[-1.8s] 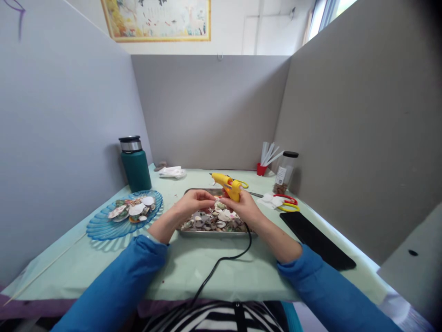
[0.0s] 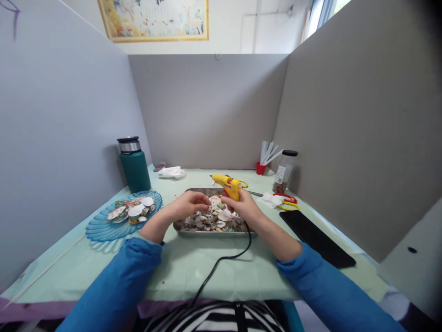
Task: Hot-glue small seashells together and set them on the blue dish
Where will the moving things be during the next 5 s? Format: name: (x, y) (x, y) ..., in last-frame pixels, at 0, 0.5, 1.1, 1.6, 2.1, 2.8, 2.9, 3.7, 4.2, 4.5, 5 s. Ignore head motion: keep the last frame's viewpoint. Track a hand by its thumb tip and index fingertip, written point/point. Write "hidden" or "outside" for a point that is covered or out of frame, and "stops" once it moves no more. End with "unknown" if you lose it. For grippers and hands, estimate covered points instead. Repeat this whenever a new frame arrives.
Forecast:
yellow hot glue gun: (229, 184) (225, 186) (231, 182) (226, 191) (224, 195) (229, 186) (229, 185) (233, 181) stops
small white seashell: (209, 202) (215, 198) (216, 196) (204, 183) (202, 185) (208, 191) (212, 192) (220, 197) (216, 196) (216, 196) (219, 196)
left hand: (208, 208)/(210, 207) (214, 201)/(215, 204) (216, 199)/(215, 199) (202, 187)/(201, 186) (201, 186)/(200, 184) (206, 191)/(206, 188) (209, 195)/(211, 192) (223, 204)/(218, 200) (218, 198)/(215, 198) stops

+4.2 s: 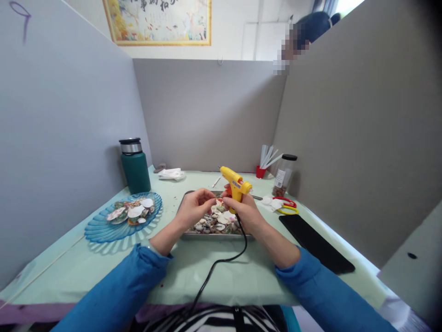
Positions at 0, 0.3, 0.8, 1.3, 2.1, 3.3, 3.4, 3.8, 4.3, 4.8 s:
yellow hot glue gun: (235, 182) (234, 183) (236, 182) (232, 189) (227, 195) (223, 201) stops
small white seashell: (216, 198) (216, 198) (220, 198) (207, 189) (201, 184) stops
left hand: (218, 201)/(215, 200) (218, 202)/(215, 201) (220, 201)/(218, 202) (206, 188)/(204, 188) (201, 187)/(199, 183) stops
right hand: (224, 198)/(225, 188) (223, 198)/(224, 190) (224, 199)/(225, 188) (224, 200)/(225, 198) (225, 203)/(225, 202) (227, 208)/(221, 202) stops

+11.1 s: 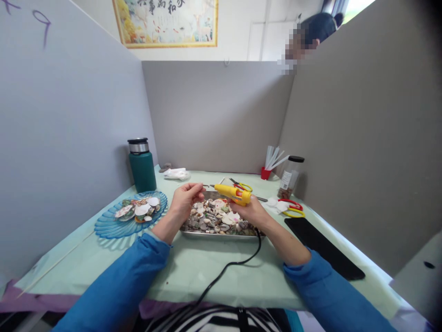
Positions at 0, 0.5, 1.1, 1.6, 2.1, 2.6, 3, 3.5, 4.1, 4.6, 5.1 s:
yellow hot glue gun: (234, 194) (232, 195) (230, 197) (230, 198) stops

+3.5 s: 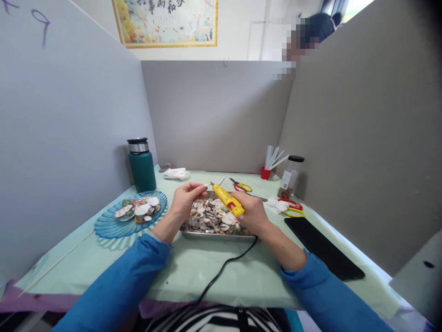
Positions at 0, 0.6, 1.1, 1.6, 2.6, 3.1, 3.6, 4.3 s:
yellow hot glue gun: (229, 200) (227, 201) (227, 202) (228, 200) (245, 189) (239, 191) (241, 191) (237, 187)
right hand: (233, 206)/(228, 200) (233, 207)/(227, 201) (232, 208)/(226, 201) (233, 207)/(227, 200) (236, 193)/(240, 197) (232, 201)/(235, 205) (233, 200)/(238, 205) (230, 197)/(231, 202)

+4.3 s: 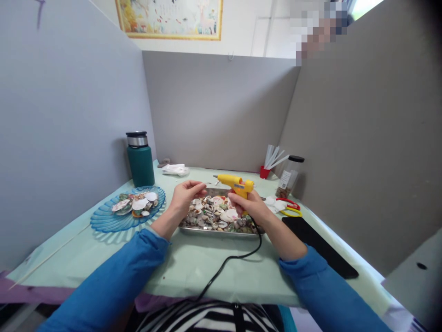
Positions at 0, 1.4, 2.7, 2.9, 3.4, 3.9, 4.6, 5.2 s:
yellow hot glue gun: (237, 184) (225, 198) (224, 198) (224, 199) (225, 198) (224, 208) (224, 212) (224, 212)
right hand: (230, 195)/(231, 199) (231, 209)/(226, 202) (231, 209)/(226, 203) (232, 210)/(225, 203) (232, 209)/(227, 204) (230, 217)/(227, 206) (209, 221)/(212, 220) (216, 194)/(216, 189)

